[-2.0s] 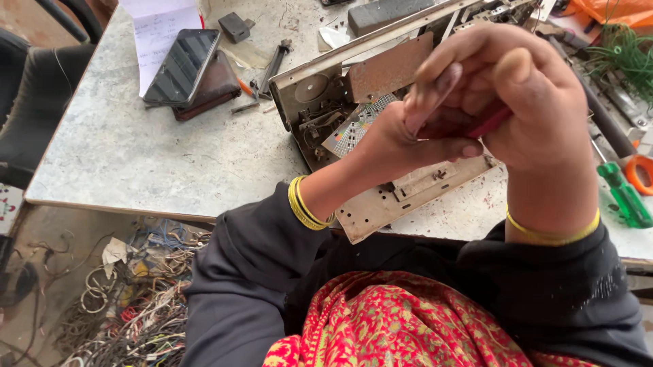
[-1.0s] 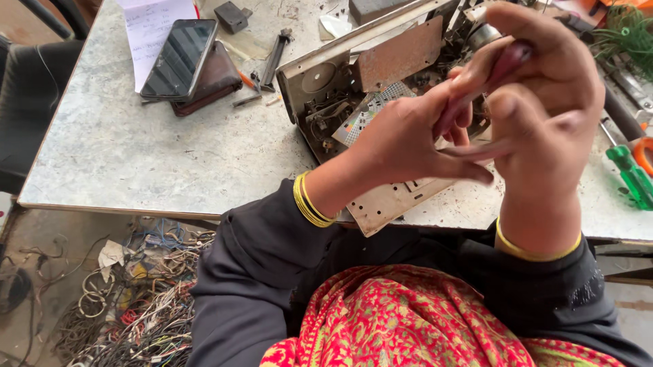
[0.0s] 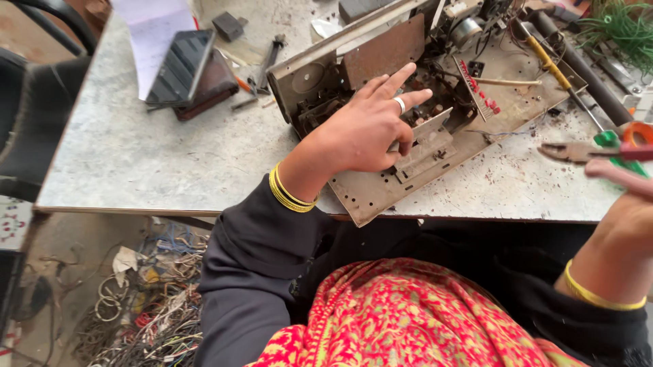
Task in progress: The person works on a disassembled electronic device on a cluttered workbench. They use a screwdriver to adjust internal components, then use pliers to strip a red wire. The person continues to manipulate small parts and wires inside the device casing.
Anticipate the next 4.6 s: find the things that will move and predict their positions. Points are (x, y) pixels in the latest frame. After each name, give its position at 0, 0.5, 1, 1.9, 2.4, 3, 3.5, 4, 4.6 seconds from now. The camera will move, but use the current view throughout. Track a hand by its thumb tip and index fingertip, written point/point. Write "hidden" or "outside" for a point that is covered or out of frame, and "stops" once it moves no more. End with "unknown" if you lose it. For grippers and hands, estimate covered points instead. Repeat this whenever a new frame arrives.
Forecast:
pink-handled pliers: (610, 158) (578, 182) stops
left hand: (393, 151)/(393, 155) (397, 154)/(386, 155) (400, 162)/(401, 154) (365, 138)/(361, 112) (349, 108)/(343, 104) (355, 109)/(345, 104) (388, 126)/(382, 125) (411, 93)/(407, 76) (268, 20)/(258, 9)
right hand: (628, 177)/(621, 178) (562, 229)/(640, 215) (558, 244)/(596, 223) (396, 162)/(418, 160) (398, 163)/(411, 157) (400, 167)/(408, 157) (397, 169)/(413, 157) (397, 171)/(411, 162) (397, 169)/(409, 162)

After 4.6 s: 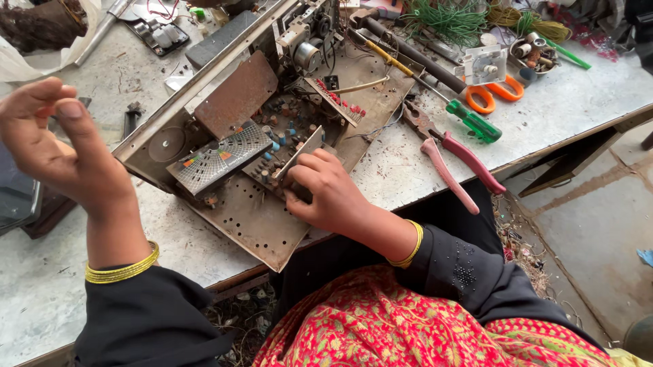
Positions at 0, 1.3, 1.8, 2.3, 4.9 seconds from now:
left hand: (69, 104)/(58, 94) (25, 108)/(37, 93) (24, 106)/(37, 93) (28, 102)/(24, 89) (42, 104)/(29, 93)

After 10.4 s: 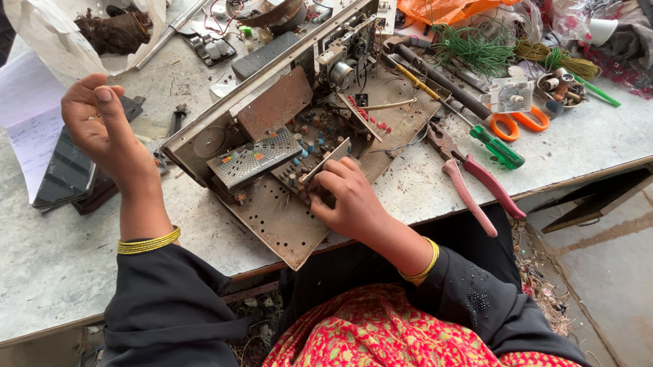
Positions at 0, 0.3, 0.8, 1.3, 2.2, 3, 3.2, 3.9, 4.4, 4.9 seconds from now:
left hand: (102, 91)/(103, 84) (103, 91)/(104, 84) (108, 91)/(107, 85) (109, 92)/(110, 85) (109, 91)/(108, 84) (110, 91)/(109, 84) (110, 90)/(109, 83) (113, 88)/(115, 81) (86, 90)/(83, 80) (254, 208)/(245, 198)

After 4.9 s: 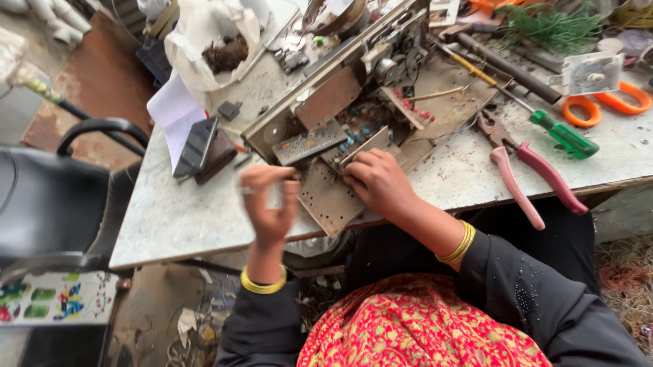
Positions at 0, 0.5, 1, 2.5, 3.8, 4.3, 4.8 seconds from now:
left hand: (292, 180)/(286, 172) (345, 189)/(345, 177) (346, 191)/(344, 176) stops
right hand: (348, 181)/(349, 173) (358, 175)/(356, 157) (365, 166)/(364, 152) (370, 172)/(363, 154) stops

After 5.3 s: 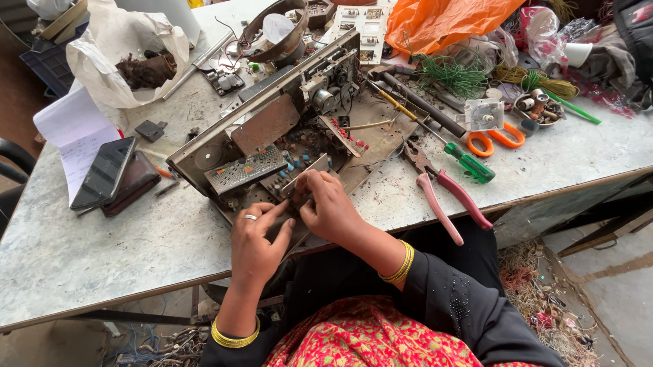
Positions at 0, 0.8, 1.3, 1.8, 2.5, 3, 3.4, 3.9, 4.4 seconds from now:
left hand: (290, 221)/(285, 202) (284, 221)/(276, 197) (285, 221)/(276, 194) stops
right hand: (309, 203)/(301, 185) (288, 209)/(300, 201) (290, 207)/(300, 199) (292, 206)/(300, 198) (294, 209)/(296, 198) (290, 208)/(295, 199) (292, 205)/(299, 198) (295, 209)/(298, 198) (290, 209)/(294, 200)

